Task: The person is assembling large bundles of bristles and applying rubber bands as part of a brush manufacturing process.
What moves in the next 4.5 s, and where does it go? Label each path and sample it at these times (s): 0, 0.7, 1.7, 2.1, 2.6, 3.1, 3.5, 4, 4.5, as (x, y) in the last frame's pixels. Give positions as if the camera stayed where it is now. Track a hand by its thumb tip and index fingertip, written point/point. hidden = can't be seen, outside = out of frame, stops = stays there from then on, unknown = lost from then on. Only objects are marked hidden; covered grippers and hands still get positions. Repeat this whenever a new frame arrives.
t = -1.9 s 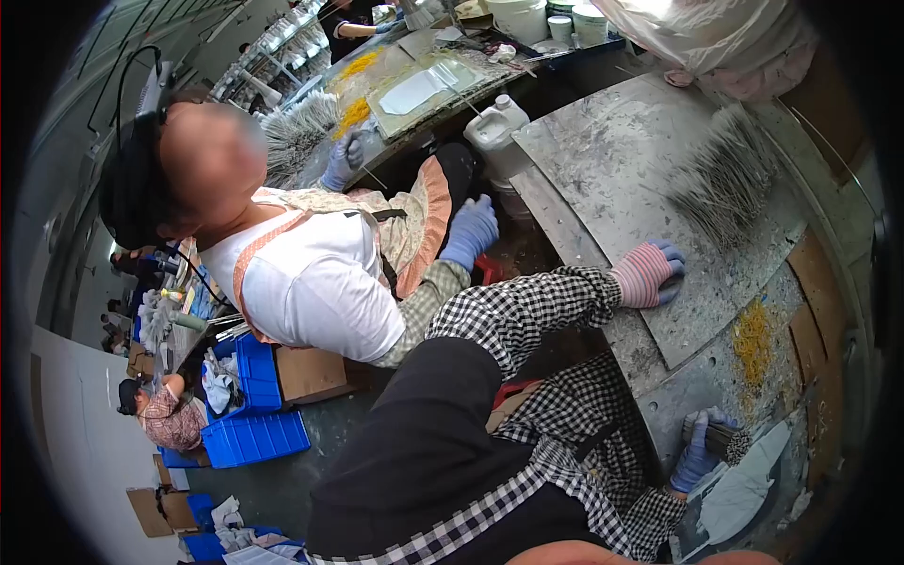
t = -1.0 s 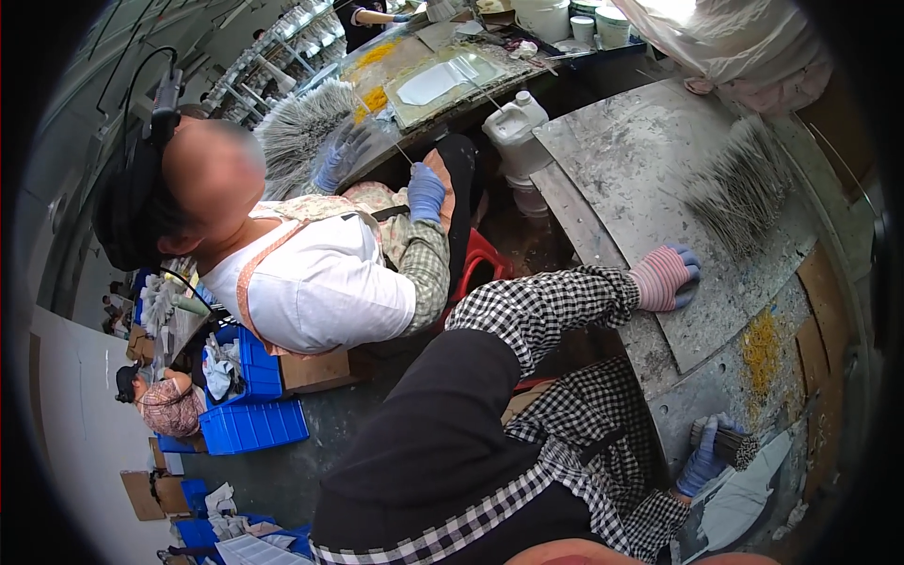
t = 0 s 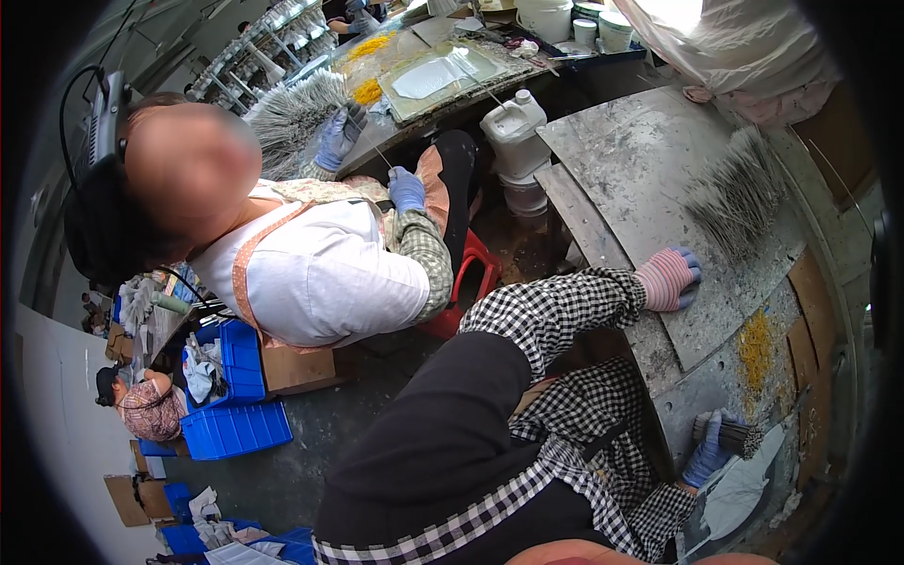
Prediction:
bundle of gray bristles: (730, 436) (731, 436) (728, 431) (725, 432) (724, 432) (721, 439) (724, 438) (730, 457) hidden
left hand: (691, 297)/(694, 280) (691, 297)/(694, 280) (689, 295)/(694, 279) (688, 292)/(694, 276) (690, 291)/(695, 278) (690, 295)/(695, 281) (687, 292)/(693, 279) (688, 286)/(694, 275) (743, 476)/(776, 472)
right hand: (717, 416)/(726, 413) (718, 418)/(730, 414) (714, 413)/(724, 409) (709, 414)/(723, 408) (712, 413)/(722, 411) (705, 422)/(717, 417) (702, 416)/(708, 413) (749, 450)/(745, 447) (705, 416)/(729, 410)

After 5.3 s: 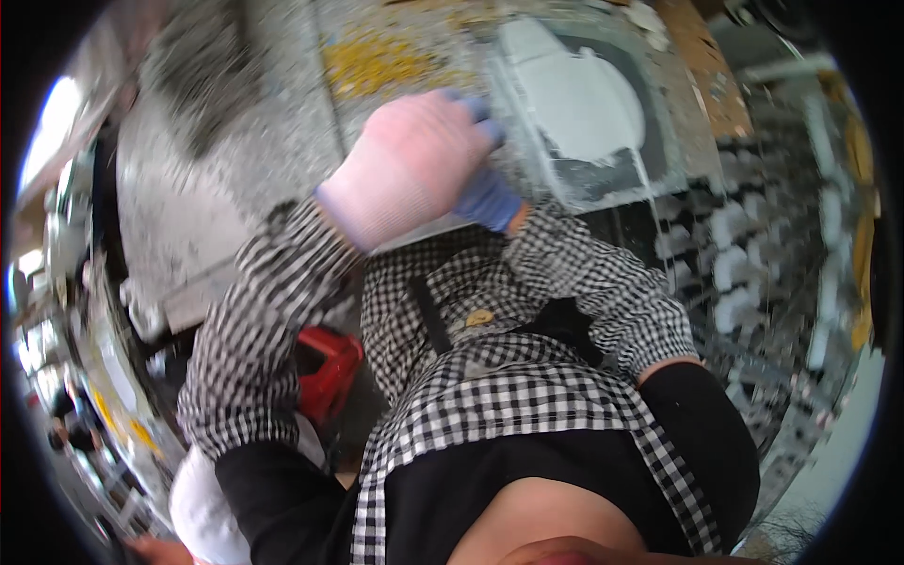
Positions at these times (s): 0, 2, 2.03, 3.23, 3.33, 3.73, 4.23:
bundle of gray bristles: hidden (472, 147) (469, 148) (455, 145) (456, 147) (437, 154) (451, 138)
left hand: (467, 164)/(474, 146) (271, 193)/(246, 176) (270, 195)/(245, 178) stops
right hand: (406, 189)/(397, 139) (436, 177)/(436, 148) (434, 177)/(435, 148) (420, 176)/(420, 153) (418, 178)/(418, 159) (407, 181)/(412, 169) (421, 162)/(424, 147)

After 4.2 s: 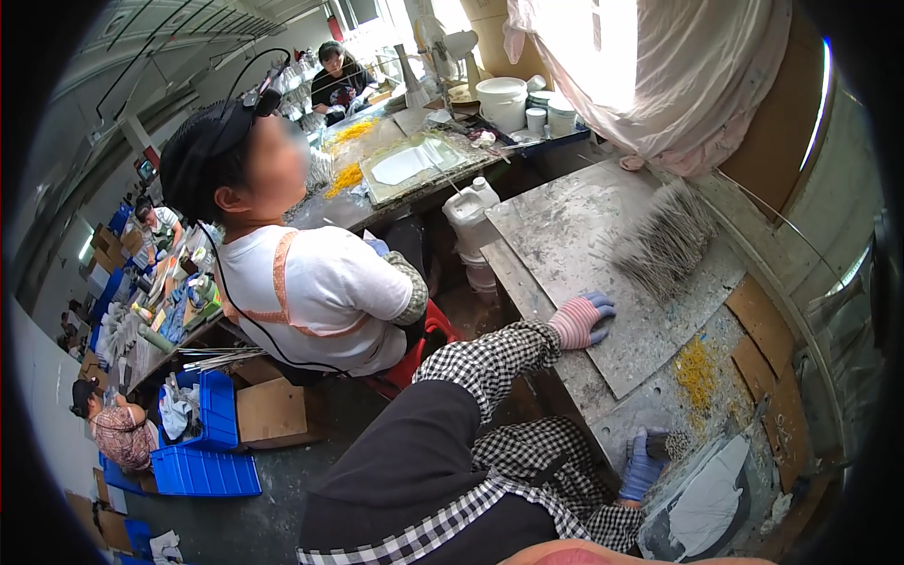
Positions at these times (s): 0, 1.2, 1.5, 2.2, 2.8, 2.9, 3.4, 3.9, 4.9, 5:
bundle of gray bristles: (664, 445) (680, 460) (678, 451) hidden hidden hidden hidden hidden hidden hidden
left hand: (606, 331)/(614, 312) (613, 337)/(620, 315) (610, 334)/(617, 314) (670, 474)/(714, 451) (663, 471)/(675, 467) (667, 472)/(680, 467) (706, 509)/(716, 504) (720, 519)/(729, 515) stops
right hand: (645, 433)/(654, 430) (656, 446)/(671, 441) (654, 439)/(673, 430) (630, 432)/(648, 424) (623, 433)/(650, 417) (626, 432)/(653, 413) (674, 469)/(710, 464) (687, 492)/(722, 486) unknown

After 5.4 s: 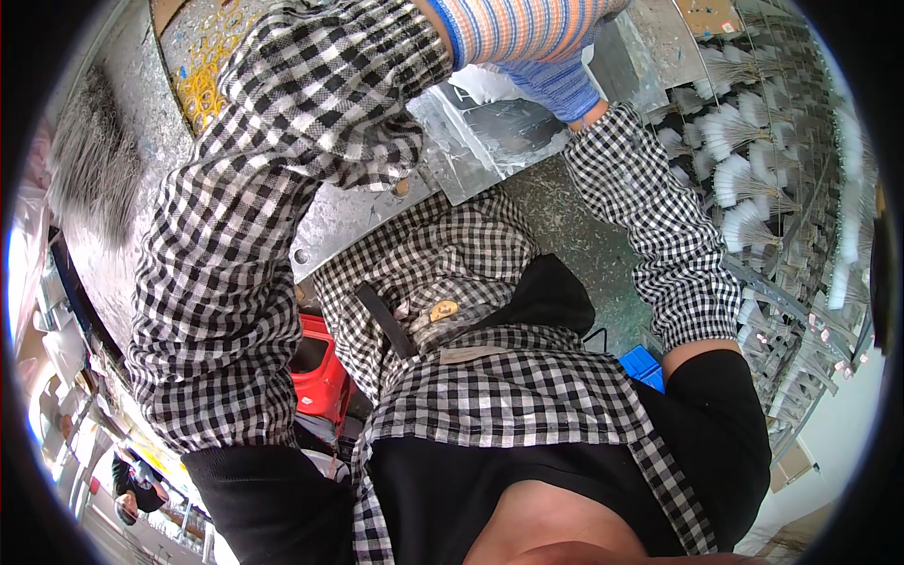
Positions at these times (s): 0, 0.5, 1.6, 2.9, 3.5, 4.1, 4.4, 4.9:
bundle of gray bristles: hidden hidden (508, 43) (130, 215) (161, 147) (261, 167) (317, 143) (293, 299)
yellow rubber band: hidden hidden hidden hidden (184, 117) (196, 168) (308, 73) hidden
left hand: (569, 18)/(569, 2) (564, 23)/(567, 4) (549, 85)/outside (171, 188)/(169, 174) (193, 114)/(195, 117) (315, 182)/(284, 145) (357, 175)/(330, 145) (265, 341)/(274, 295)

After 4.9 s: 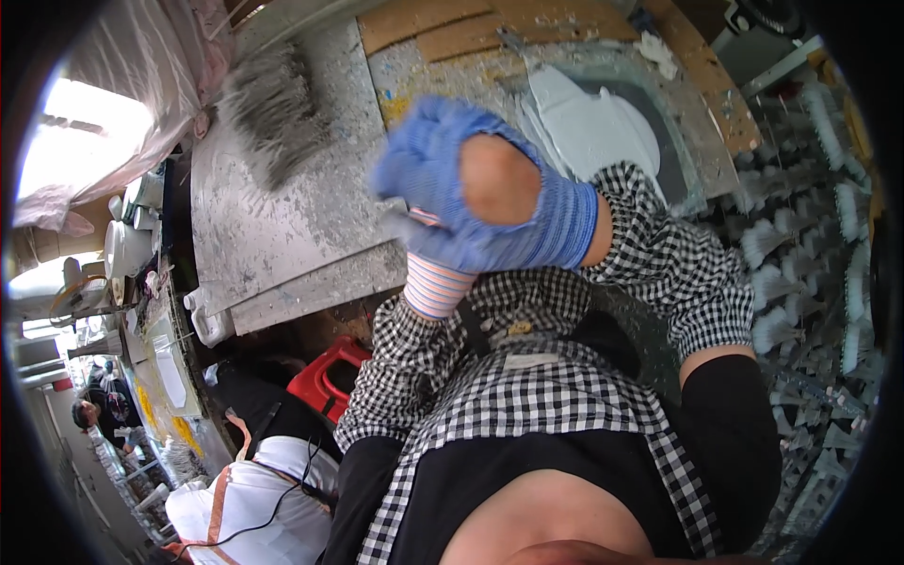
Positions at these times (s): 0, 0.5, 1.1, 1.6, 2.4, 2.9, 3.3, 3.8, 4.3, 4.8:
bundle of gray bristles: (428, 265) (383, 342) (386, 349) (396, 348) (382, 347) (359, 300) (365, 300) (358, 317) (360, 313) (367, 321)
yellow rubber band: hidden hidden hidden hidden (352, 355) (324, 292) (325, 314) (315, 334) (318, 329) (316, 308)
left hand: (441, 244)/(457, 223) (367, 333)/(381, 329) (371, 348)/(380, 338) (374, 348)/(385, 339) (356, 352)/(372, 333) (353, 291)/(336, 262) (328, 300)/(354, 279) (322, 320)/(342, 298) (329, 313)/(345, 296) (332, 330)/(347, 309)
right hand: (397, 229)/(383, 202) (371, 419)/(356, 408) (446, 234)/(446, 227) (446, 237)/(446, 229) (444, 237)/(443, 231) (438, 218)/(434, 215) (433, 272)/(427, 259) (421, 305)/(414, 292) (420, 301)/(417, 288) (571, 220)/(570, 205)

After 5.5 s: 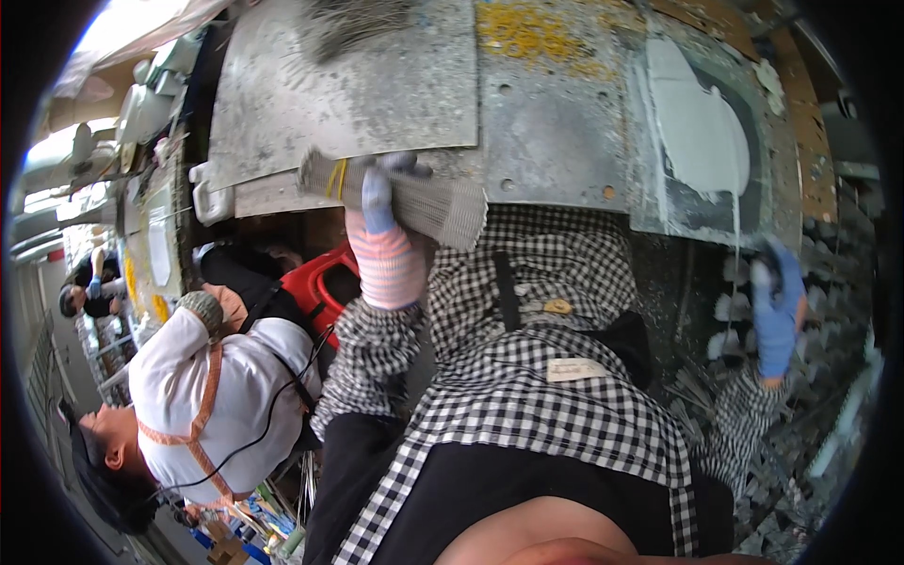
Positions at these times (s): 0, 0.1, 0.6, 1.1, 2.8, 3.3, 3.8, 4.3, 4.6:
bundle of gray bristles: (398, 195) (432, 146) (539, 94) (668, 89) (733, 154) (707, 94) (519, 110) (537, 123) (572, 105)
yellow rubber band: (338, 177) (390, 117) (529, 47) hidden (725, 144) hidden hidden (503, 68) (561, 53)
left hand: (370, 172)/(380, 154) (434, 124)/(424, 106) (572, 76)/(556, 61) (691, 69)/(697, 56) (713, 145)/(744, 135) (714, 129)/(719, 80) (505, 96)/(528, 100) (552, 91)/(536, 59) (612, 93)/(590, 50)
right hand: (764, 268)/(769, 250) (705, 231)/(706, 220) (593, 177)/(590, 161) (661, 141)/(667, 124) (680, 145)/(688, 123) (711, 144)/(721, 128) (699, 176)/(702, 169) (665, 176)/(661, 159) (618, 192)/(621, 169)

